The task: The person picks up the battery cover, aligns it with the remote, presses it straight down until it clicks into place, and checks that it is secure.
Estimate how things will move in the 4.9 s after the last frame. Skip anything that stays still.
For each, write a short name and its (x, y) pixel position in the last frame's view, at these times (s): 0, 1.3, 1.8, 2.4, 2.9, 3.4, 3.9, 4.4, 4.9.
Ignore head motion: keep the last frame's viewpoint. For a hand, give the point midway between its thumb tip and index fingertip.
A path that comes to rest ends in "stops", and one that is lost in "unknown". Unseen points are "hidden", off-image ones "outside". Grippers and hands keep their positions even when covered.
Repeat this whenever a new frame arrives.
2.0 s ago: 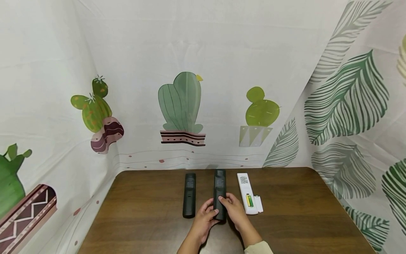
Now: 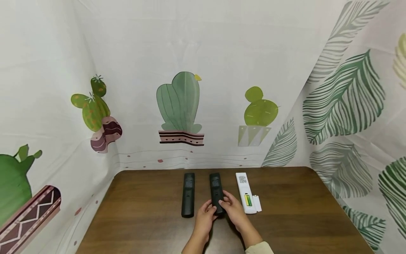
left hand: (215, 204) (215, 208) (216, 208) (215, 207) (215, 205) (223, 208) (233, 210) (237, 212) (240, 212)
right hand: (223, 197) (221, 199) (222, 199) (222, 199) (224, 198) (230, 194) (243, 192) (255, 195) (259, 199)

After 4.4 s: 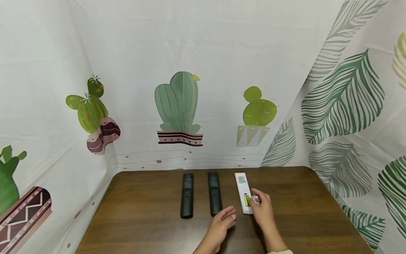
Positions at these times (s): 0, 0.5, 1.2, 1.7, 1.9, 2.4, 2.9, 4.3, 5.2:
left hand: (236, 212) (239, 213) (245, 214) (246, 213) (246, 213) (245, 210) (246, 208) (246, 207) (241, 208)

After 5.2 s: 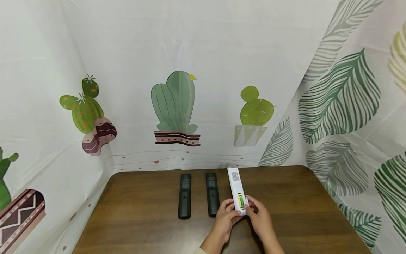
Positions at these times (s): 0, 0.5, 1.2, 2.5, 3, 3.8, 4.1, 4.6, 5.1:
white remote control: (237, 191) (236, 190) (230, 188) (221, 187) stops
white battery cover: (247, 202) (245, 202) (239, 201) (232, 199) (229, 194) (222, 196) stops
left hand: (239, 208) (238, 205) (232, 203) (220, 200) stops
right hand: (248, 202) (246, 200) (241, 199) (236, 195) (233, 190) (225, 192) stops

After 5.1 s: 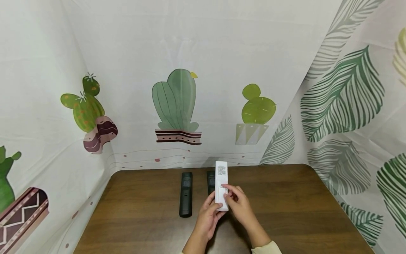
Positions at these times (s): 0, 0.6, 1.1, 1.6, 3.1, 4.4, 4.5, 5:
white remote control: (221, 186) (222, 186) (224, 187) (224, 187) (224, 189) (226, 189) (227, 189) (230, 190)
white battery cover: (222, 195) (222, 196) (223, 197) (223, 198) (224, 199) (227, 200) (227, 200) (231, 201)
left hand: (221, 197) (221, 198) (223, 200) (224, 200) (224, 202) (225, 201) (226, 201) (228, 204)
right hand: (225, 191) (229, 186) (227, 186) (227, 187) (227, 188) (232, 189) (232, 189) (236, 189)

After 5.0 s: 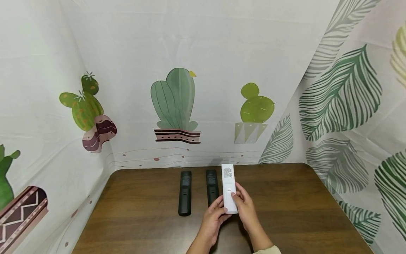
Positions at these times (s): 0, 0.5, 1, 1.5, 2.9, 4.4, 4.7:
white remote control: (229, 188) (232, 188) (234, 189) (236, 189) stops
white battery cover: (230, 200) (233, 200) (236, 199) (237, 199) stops
left hand: (227, 203) (230, 206) (233, 210) (235, 211) (239, 212) stops
right hand: (235, 188) (239, 189) (240, 190) (242, 189) (243, 190) (245, 192) (245, 193)

